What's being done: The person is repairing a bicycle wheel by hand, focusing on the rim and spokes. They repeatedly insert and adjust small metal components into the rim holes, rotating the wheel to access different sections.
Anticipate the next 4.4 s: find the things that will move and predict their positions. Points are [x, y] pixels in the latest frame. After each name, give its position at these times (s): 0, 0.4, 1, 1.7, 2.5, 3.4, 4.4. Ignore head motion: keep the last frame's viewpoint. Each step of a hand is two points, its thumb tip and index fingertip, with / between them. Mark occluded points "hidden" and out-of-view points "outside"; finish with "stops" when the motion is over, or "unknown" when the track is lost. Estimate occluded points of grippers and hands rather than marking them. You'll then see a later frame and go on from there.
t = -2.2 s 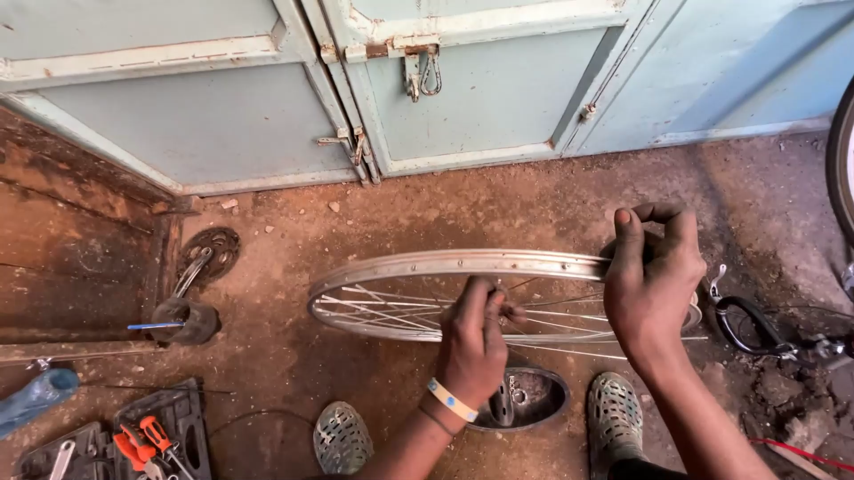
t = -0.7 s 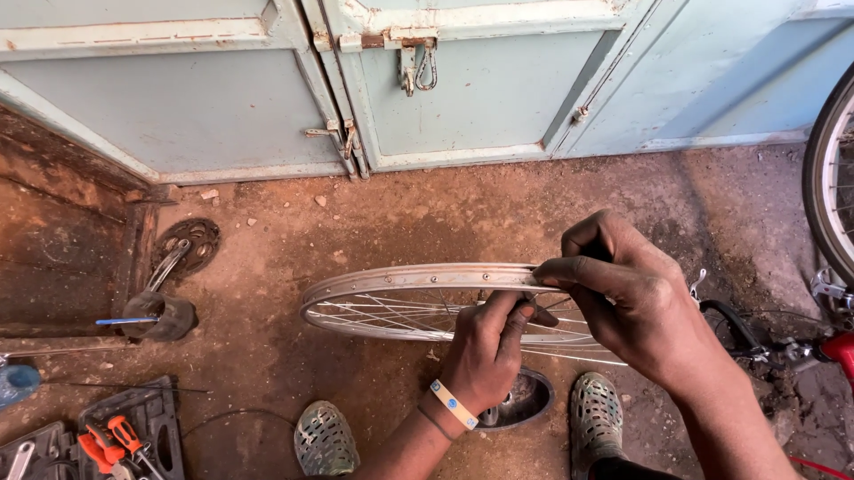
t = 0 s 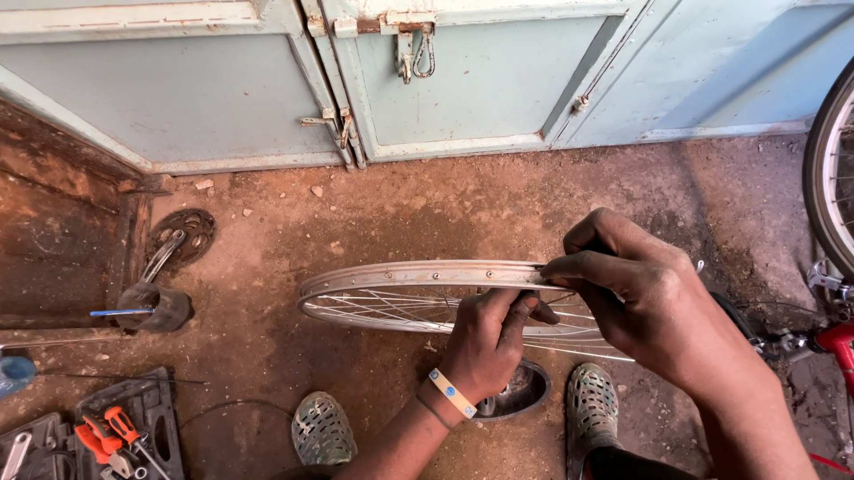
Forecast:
left hand: [529, 297]/[550, 316] [530, 296]/[550, 307] [529, 290]/[545, 297] [530, 286]/[547, 285] [533, 285]/[539, 278] [541, 279]/[549, 275] [539, 263]/[536, 260]
right hand: [571, 280]/[546, 273] [567, 277]/[544, 268] [560, 271]/[544, 265] [561, 263]/[543, 259] [557, 270]/[528, 268] [568, 269]/[539, 264] [574, 258]/[542, 248]

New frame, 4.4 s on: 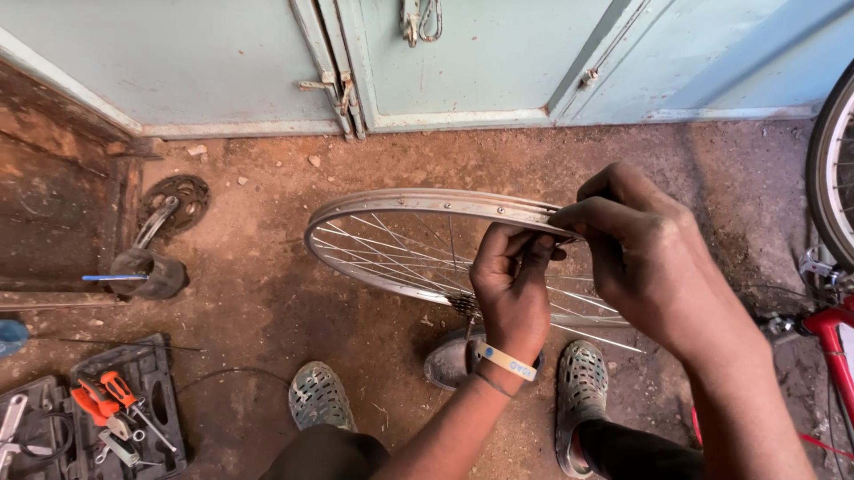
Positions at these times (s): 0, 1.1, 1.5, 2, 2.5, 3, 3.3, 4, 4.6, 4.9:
silver spoked bicycle wheel without tire: [494, 259] [508, 261] [509, 260] [514, 258] [518, 257] [521, 256] [515, 256] [517, 254] [497, 245] [503, 254]
left hand: [548, 236]/[546, 232] [546, 230]/[568, 235] [542, 237]/[552, 256] [549, 239]/[557, 239] [548, 237]/[556, 231] [547, 230]/[569, 236] [552, 238]/[554, 224] [540, 225]/[552, 218] [500, 200]/[500, 197] [510, 218]/[507, 219]
right hand: [587, 229]/[555, 218] [588, 224]/[577, 220] [584, 223]/[575, 226] [589, 218]/[586, 221] [586, 219]/[586, 219] [588, 217]/[589, 224] [584, 218]/[585, 222] [577, 203]/[582, 216] [547, 389]/[539, 362] [533, 377]/[542, 380]

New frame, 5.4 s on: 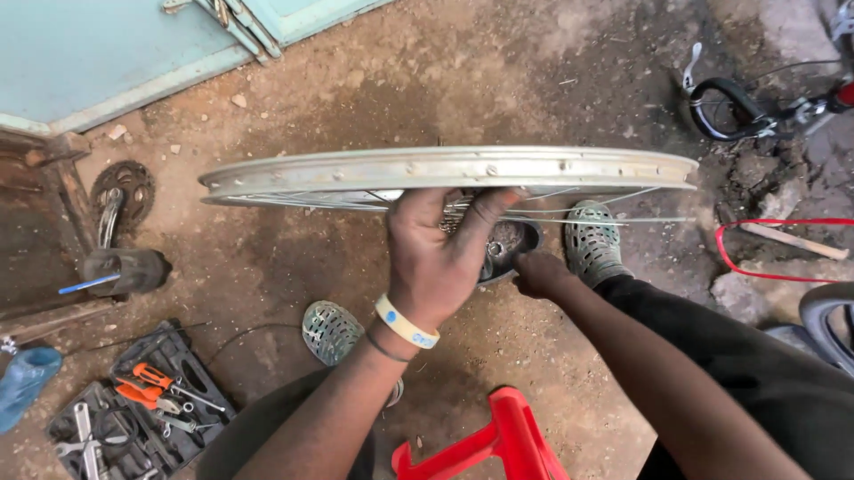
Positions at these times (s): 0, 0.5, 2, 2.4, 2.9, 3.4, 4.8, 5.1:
silver spoked bicycle wheel without tire: [450, 184] [454, 97] [445, 130] [399, 149] [385, 138] [390, 133] [399, 123] [395, 116]
left hand: [509, 189]/[506, 182] [454, 91]/[428, 61] [479, 136]/[473, 127] [456, 139]/[461, 131] [409, 114]/[384, 91] [373, 106]/[378, 94] [378, 120]/[385, 102] [370, 124]/[385, 107]
right hand: [510, 285]/[516, 273] [495, 247]/[494, 255] [498, 240]/[494, 237] [610, 156]/[597, 166] [518, 52]/[531, 77] [524, 38]/[530, 59] [429, 149]/[436, 148] [418, 124]/[422, 131]

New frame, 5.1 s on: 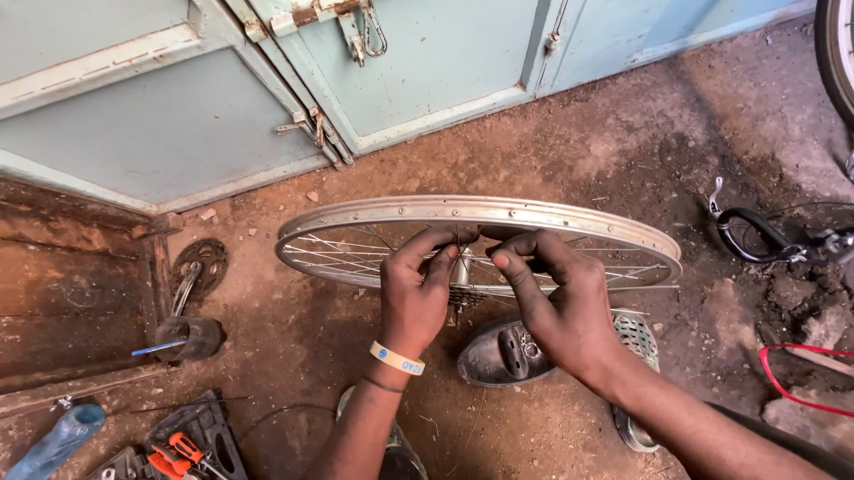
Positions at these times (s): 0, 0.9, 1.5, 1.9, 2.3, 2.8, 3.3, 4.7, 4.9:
silver spoked bicycle wheel without tire: [475, 248] [482, 249] [484, 249] [496, 252] [498, 249] [488, 257] [485, 254] [479, 244] [481, 243]
left hand: [450, 249]/[465, 238] [474, 260]/[483, 259] [479, 246]/[470, 236] [486, 245]/[498, 239] [486, 270]/[514, 253] [531, 265]/[557, 255] [538, 257]/[545, 254] [553, 239]/[560, 228] [560, 237]/[566, 225]
right hand: [496, 260]/[498, 264] [507, 254]/[509, 256] [601, 175]/[598, 192] [596, 181]/[598, 195] [611, 173]/[602, 189] [591, 193]/[594, 199] [583, 199]/[589, 204] [581, 214]/[569, 209] [587, 218]/[580, 206]

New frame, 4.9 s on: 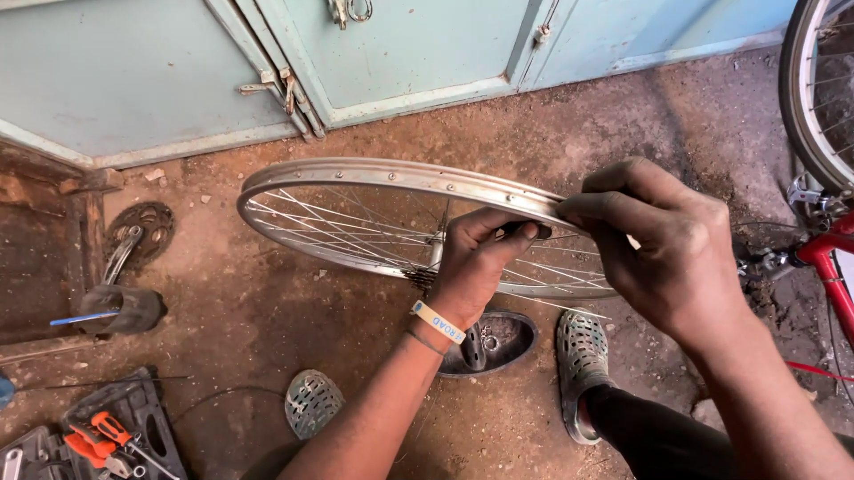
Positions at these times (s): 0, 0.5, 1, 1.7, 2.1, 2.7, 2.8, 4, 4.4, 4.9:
small metal spoke nipple: [559, 209] [563, 213] [559, 213] [556, 212] [551, 216] [540, 218] [536, 218] [544, 237] [543, 234] [536, 235]
left hand: [538, 231]/[545, 219] [543, 231]/[550, 221] [543, 233]/[550, 223] [550, 227]/[554, 222] [543, 228]/[558, 227] [532, 231]/[541, 228] [531, 228]/[541, 220] [537, 251]/[541, 249] [537, 252]/[539, 249] [535, 245]/[541, 241]
right hand: [570, 212]/[565, 199] [580, 220]/[570, 213] [584, 221]/[565, 215] [573, 215]/[558, 201] [574, 211]/[554, 209] [571, 215]/[543, 216] [570, 214]/[541, 216] [574, 249]/[545, 238] [568, 246]/[543, 234] [595, 261]/[539, 238]

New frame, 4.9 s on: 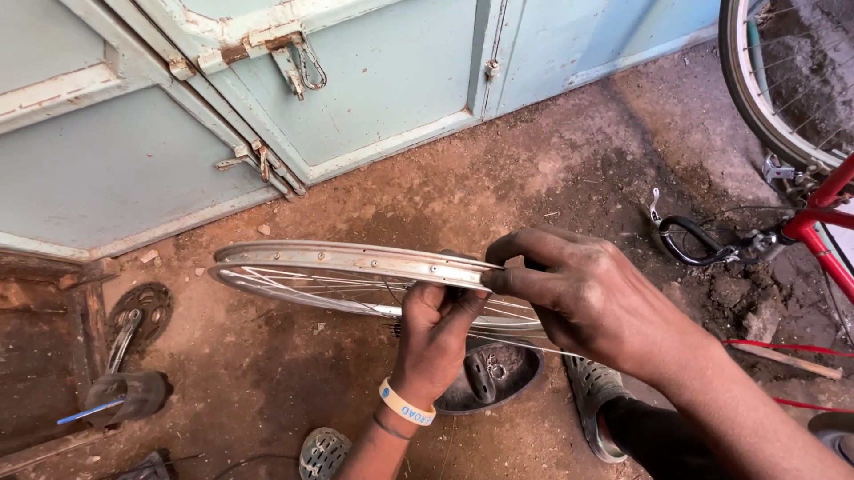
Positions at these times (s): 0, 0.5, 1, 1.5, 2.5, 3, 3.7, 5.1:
silver spoked bicycle wheel without tire: [414, 291] [404, 295] [399, 302] [394, 291] [386, 284] [398, 273] [403, 271] [399, 287]
left hand: [488, 286]/[495, 280] [479, 278]/[493, 267] [478, 283]/[498, 274] [467, 267]/[490, 260] [435, 259]/[445, 243] [424, 249]/[434, 251] [436, 247]/[451, 249] [443, 257]/[453, 276]
right hand: [545, 293]/[486, 281] [517, 281]/[489, 273] [515, 275]/[490, 271] [497, 281]/[486, 277] [473, 258]/[489, 245] [460, 247]/[488, 231] [468, 248]/[498, 235] [491, 248]/[516, 242]

